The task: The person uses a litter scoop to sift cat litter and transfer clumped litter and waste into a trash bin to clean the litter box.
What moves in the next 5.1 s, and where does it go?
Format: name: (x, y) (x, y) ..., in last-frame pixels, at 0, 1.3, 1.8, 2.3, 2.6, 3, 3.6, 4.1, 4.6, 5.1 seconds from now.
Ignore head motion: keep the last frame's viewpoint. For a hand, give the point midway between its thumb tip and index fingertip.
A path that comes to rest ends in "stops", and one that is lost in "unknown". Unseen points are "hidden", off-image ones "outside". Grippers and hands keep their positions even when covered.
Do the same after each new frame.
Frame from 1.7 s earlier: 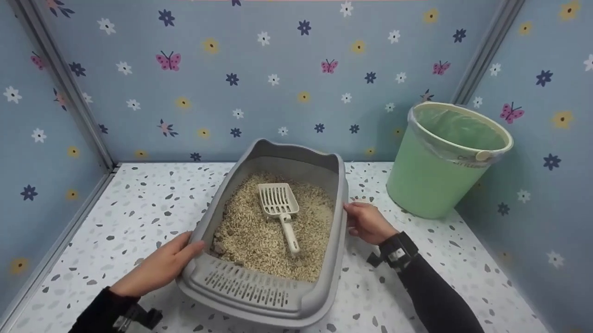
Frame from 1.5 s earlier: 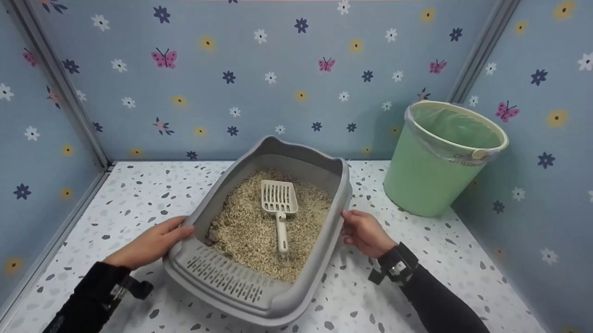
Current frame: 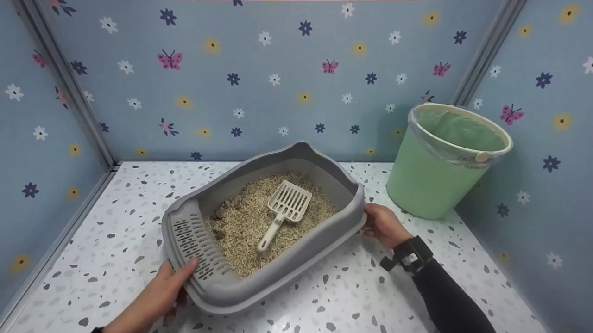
gray litter box: (266, 229) (269, 212) (269, 211) (272, 213) (274, 213) (273, 214) (274, 218) (276, 220) (275, 221) (276, 228)
left hand: (186, 250) (177, 223) (186, 219) (187, 202) (196, 199) (213, 210) (207, 194) (212, 196) (213, 198) (214, 209)
right hand: (353, 205) (353, 226) (352, 208) (347, 223) (351, 224) (352, 213) (341, 250) (336, 263) (349, 209) (313, 182)

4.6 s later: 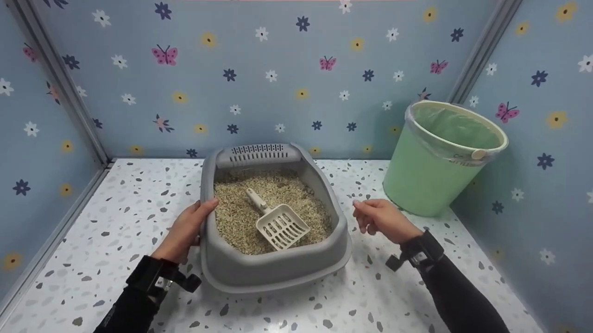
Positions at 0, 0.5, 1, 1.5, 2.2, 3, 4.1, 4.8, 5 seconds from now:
gray litter box: (272, 218) (273, 226) (274, 239) stops
beige slotted litter scoop: (275, 219) (275, 219) (275, 219) (269, 245) (256, 236) (293, 211) (289, 209) (273, 199) (271, 195)
left hand: (210, 196) (210, 206) (206, 215) stops
right hand: (347, 207) (310, 179) (271, 203) (255, 230) (280, 207) (310, 187) (300, 192) (293, 199) (289, 200)

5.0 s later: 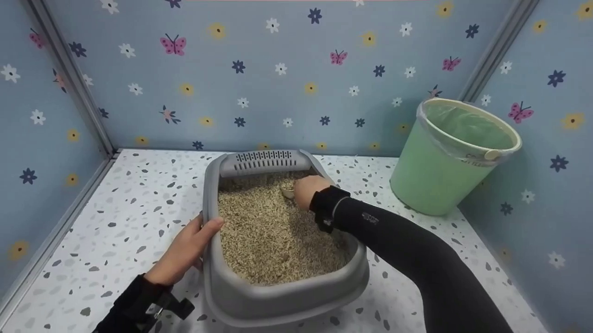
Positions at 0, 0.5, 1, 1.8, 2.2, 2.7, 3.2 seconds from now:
beige slotted litter scoop: (289, 192) (280, 188) (264, 190) (288, 175) (303, 193) (300, 190) (298, 187)
right hand: (297, 196) (290, 188) (275, 186) (305, 175) (301, 168) (289, 180) (276, 205)

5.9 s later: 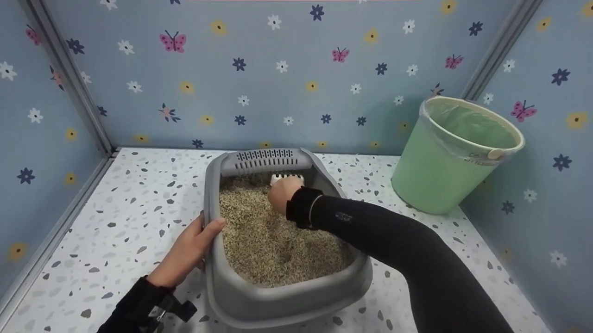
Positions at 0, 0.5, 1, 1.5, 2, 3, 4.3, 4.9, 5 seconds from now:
beige slotted litter scoop: (287, 180) (274, 184) (260, 188) (268, 183) (253, 184) (256, 185) (269, 180) (297, 167) (305, 168)
left hand: (217, 213) (218, 215) (218, 214) (217, 213) (215, 210) (216, 213) (223, 202) stops

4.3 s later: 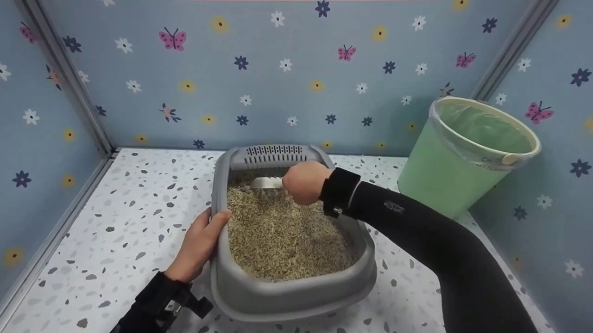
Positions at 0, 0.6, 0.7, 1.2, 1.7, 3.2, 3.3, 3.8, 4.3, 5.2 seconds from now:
beige slotted litter scoop: (271, 184) (301, 172) (309, 173) (320, 182) hidden (305, 177) (303, 178) (298, 178) (290, 183) (271, 185)
right hand: (292, 187) (314, 162) (318, 159) (308, 159) (280, 170) (297, 152) (301, 151) (306, 158) (300, 166) (279, 179)

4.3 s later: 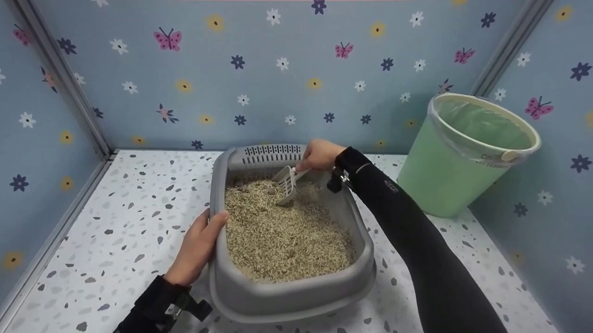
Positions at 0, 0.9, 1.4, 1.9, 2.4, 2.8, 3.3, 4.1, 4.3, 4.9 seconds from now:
beige slotted litter scoop: (288, 182) (270, 184) (257, 189) (255, 199) (252, 201) (252, 204) (251, 201) (251, 195) (251, 196) (250, 201)
right hand: (298, 165) (278, 178) (273, 183) (275, 191) (275, 192) (274, 193) (271, 193) (271, 189) (271, 190) (273, 194)

